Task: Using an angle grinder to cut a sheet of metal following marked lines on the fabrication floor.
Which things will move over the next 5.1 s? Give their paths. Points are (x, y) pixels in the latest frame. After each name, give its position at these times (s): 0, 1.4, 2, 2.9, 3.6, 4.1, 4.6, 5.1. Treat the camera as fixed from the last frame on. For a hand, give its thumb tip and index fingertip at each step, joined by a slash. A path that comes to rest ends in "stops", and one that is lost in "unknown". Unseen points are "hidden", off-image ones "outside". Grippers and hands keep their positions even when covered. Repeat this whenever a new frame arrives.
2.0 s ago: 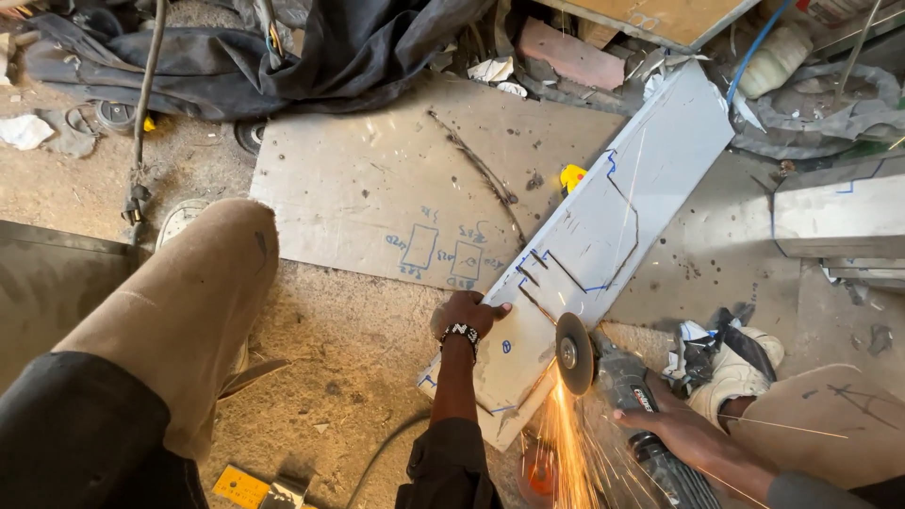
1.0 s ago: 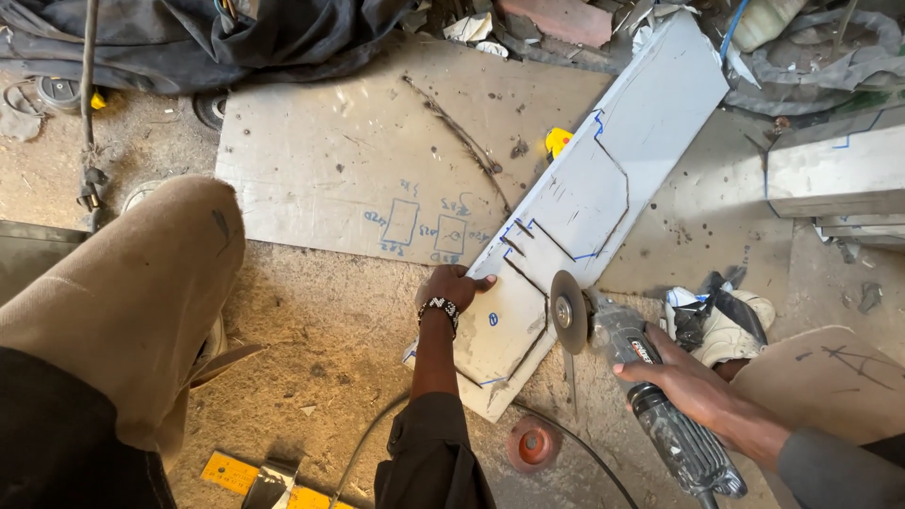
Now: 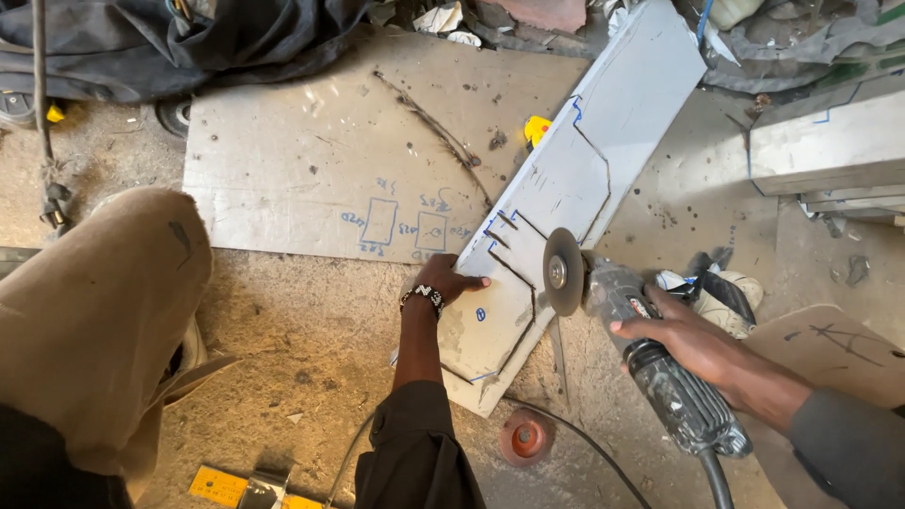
angle grinder: (638, 336) (680, 353) (689, 336) (677, 338) (677, 334) (674, 314) (671, 299) (671, 302)
white marked metal sheet: (560, 201) (609, 209) (600, 205) (597, 206) (596, 202) (604, 192) stops
left hand: (485, 286)/(466, 281) (466, 227)/(465, 231) (464, 226)/(462, 232) (461, 225)/(461, 233) (463, 227)/(462, 235) (460, 224)/(465, 231) (464, 225)/(469, 228) (461, 227)/(471, 222)
right hand: (624, 330)/(648, 280) (664, 356)/(668, 260) (672, 340)/(686, 241) (658, 338)/(674, 245) (659, 331)/(663, 243) (655, 314)/(676, 234) (650, 296)/(655, 208) (650, 298)/(658, 213)

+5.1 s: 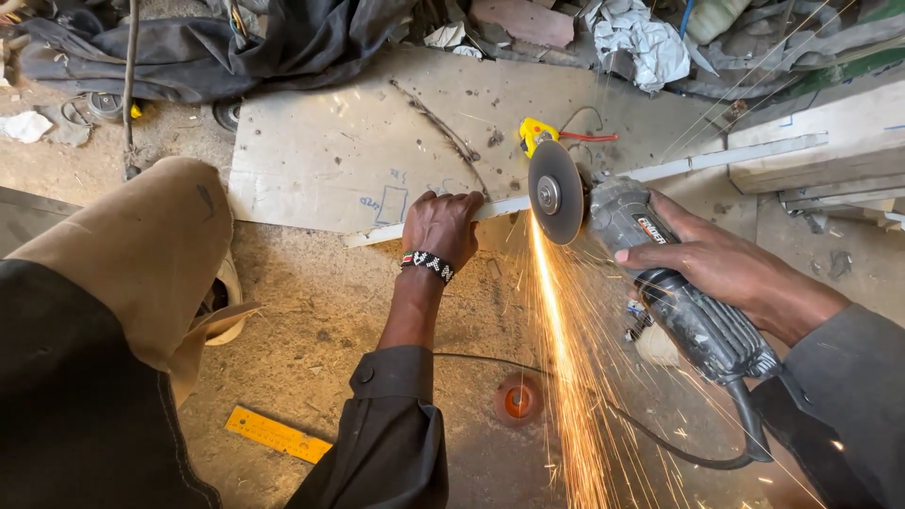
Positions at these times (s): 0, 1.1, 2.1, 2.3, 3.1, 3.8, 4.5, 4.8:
angle grinder: (652, 264) (655, 256) (648, 259) (649, 260) (649, 264) (728, 307) (820, 351) (799, 351)
white marked metal sheet: (597, 181) (526, 204) (522, 203) (521, 203) (521, 198) (549, 172) (529, 207) (530, 230)
left hand: (464, 215)/(473, 211) (461, 214)/(472, 214) (461, 213)/(474, 209) (462, 212)/(473, 211) (461, 213)/(470, 213) (469, 196)/(466, 195) (462, 241)/(448, 221) (455, 236)/(445, 216)
right hand: (629, 257)/(639, 187) (634, 251)/(656, 178) (628, 256)/(643, 183) (629, 254)/(643, 185) (630, 260)/(633, 191) (722, 287)/(714, 211) (815, 332)/(785, 243) (794, 334)/(757, 261)

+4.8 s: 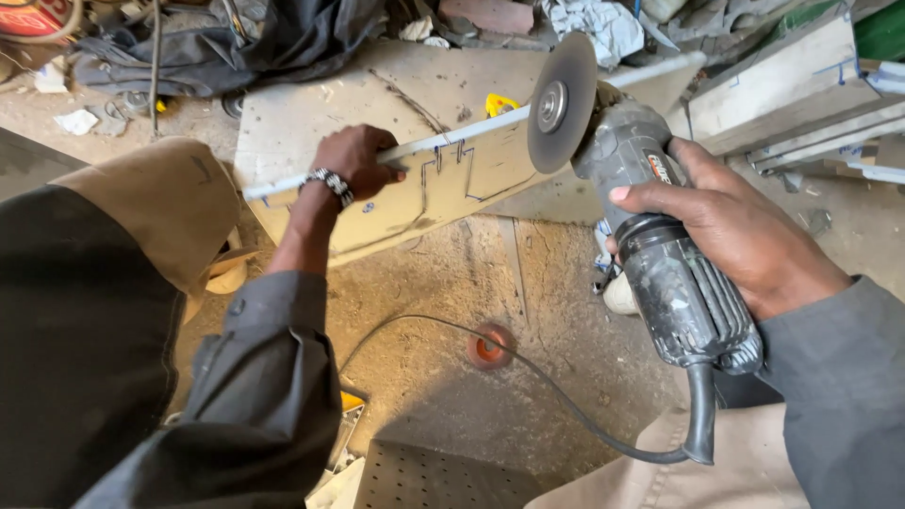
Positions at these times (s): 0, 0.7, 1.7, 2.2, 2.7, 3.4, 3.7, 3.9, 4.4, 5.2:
angle grinder: (651, 222) (661, 230) (616, 240) (632, 264) (690, 298) (664, 297) (660, 295) (662, 297) (659, 295) (659, 290)
white marked metal sheet: (474, 170) (482, 178) (375, 58) (426, 64) (457, 62) (447, 66) stops
left hand: (403, 174)/(397, 158) (399, 201)/(391, 184) (346, 149)/(346, 159) (406, 151)/(422, 152) (480, 165)/(473, 165) (469, 159)/(458, 175) (470, 160)/(462, 170) (469, 160)/(463, 170) stops
right hand: (632, 198)/(622, 151) (643, 201)/(652, 144) (593, 226)/(602, 149) (617, 249)/(648, 196) (660, 274)/(735, 250) (637, 272)/(684, 239) (633, 273)/(678, 235) (632, 275)/(669, 236) (634, 274)/(677, 239) (631, 267)/(694, 239)

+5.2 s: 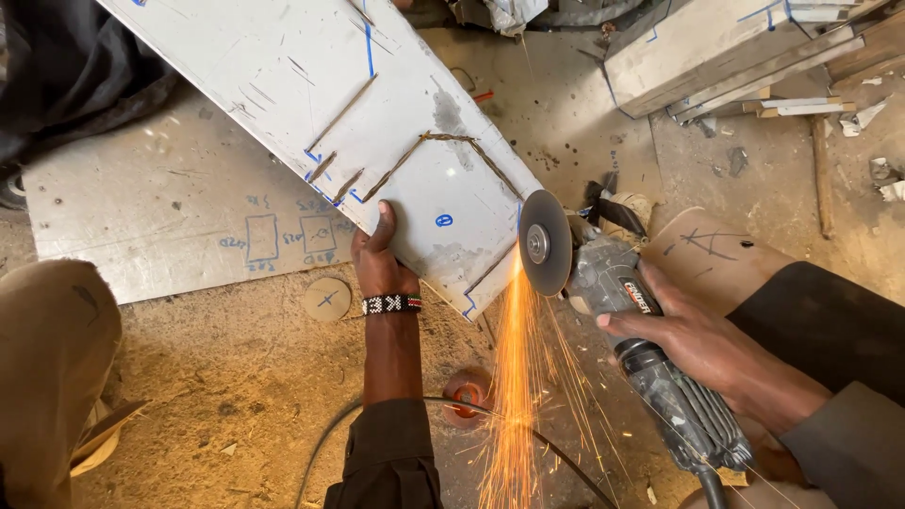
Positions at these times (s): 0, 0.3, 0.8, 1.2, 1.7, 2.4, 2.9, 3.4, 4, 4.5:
angle grinder: (633, 334) (633, 331) (633, 323) (634, 315) (635, 326) (634, 327) (632, 346) (630, 327) (629, 321) (628, 334)
right hand: (610, 324)/(646, 266) (608, 319)/(642, 262) (607, 313)/(645, 249) (610, 304)/(635, 243) (610, 318)/(636, 257) (606, 316)/(613, 250) (608, 340)/(622, 266) (607, 315)/(628, 252) (603, 313)/(637, 252) (604, 318)/(614, 263)

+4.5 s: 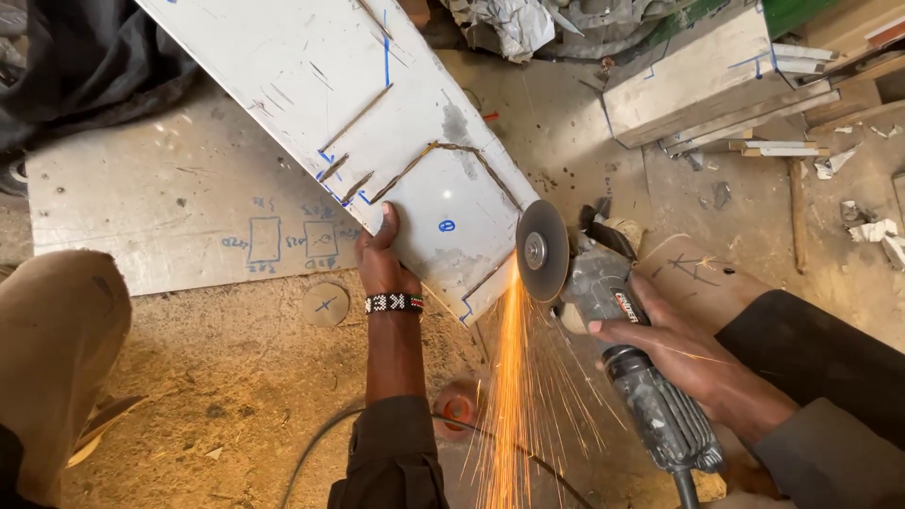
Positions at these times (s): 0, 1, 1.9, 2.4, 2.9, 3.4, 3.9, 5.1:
angle grinder: (622, 345) (631, 330) (628, 329) (634, 326) (631, 330) (636, 330) (627, 337) (618, 354)
white marked metal sheet: (349, 102) (350, 105) (348, 103) (347, 106) (346, 104) (352, 108) (291, 151) (353, 213)
left hand: (388, 209)/(391, 214) (389, 209)/(390, 210) (390, 211)/(390, 213) (391, 207)/(391, 206) (390, 207)/(389, 205) (391, 210)/(388, 213) (325, 267)/(326, 259) (350, 269)/(352, 278)
right hand: (602, 329)/(611, 278) (608, 318)/(614, 259) (604, 316)/(611, 261) (613, 312)/(637, 253) (607, 316)/(629, 254) (616, 318)/(622, 255) (601, 325)/(640, 258) (590, 339)/(606, 274)

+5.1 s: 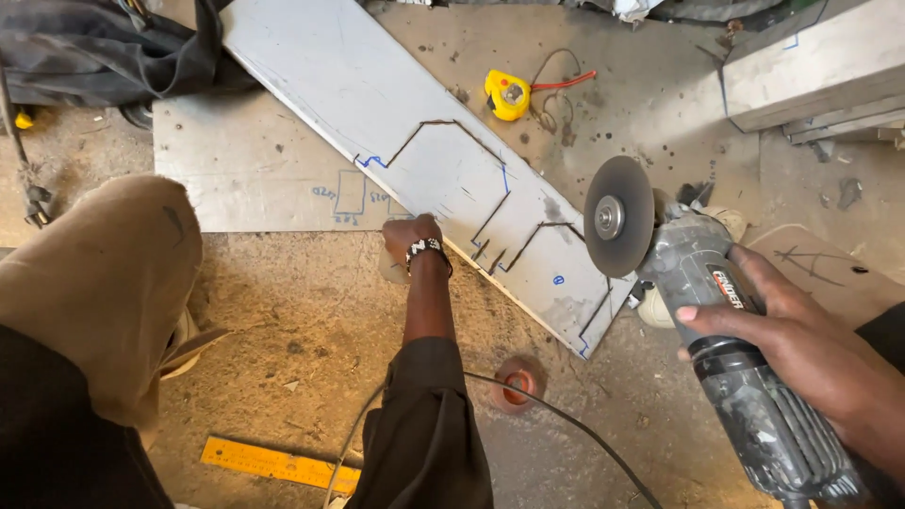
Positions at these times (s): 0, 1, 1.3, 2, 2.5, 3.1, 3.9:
angle grinder: (718, 328) (629, 307) (630, 300) stops
white marked metal sheet: (431, 167) (374, 203) (353, 184) (357, 174) stops
left hand: (424, 223)/(425, 233) (406, 251)/(394, 240) (410, 253)/(394, 232) (407, 244)/(393, 231) (409, 241)/(395, 228) (408, 243)/(393, 224) (409, 239)/(406, 237)
right hand: (690, 308)/(712, 243) (593, 304)/(627, 236) (607, 301)/(622, 212) (606, 293)/(623, 203) stops

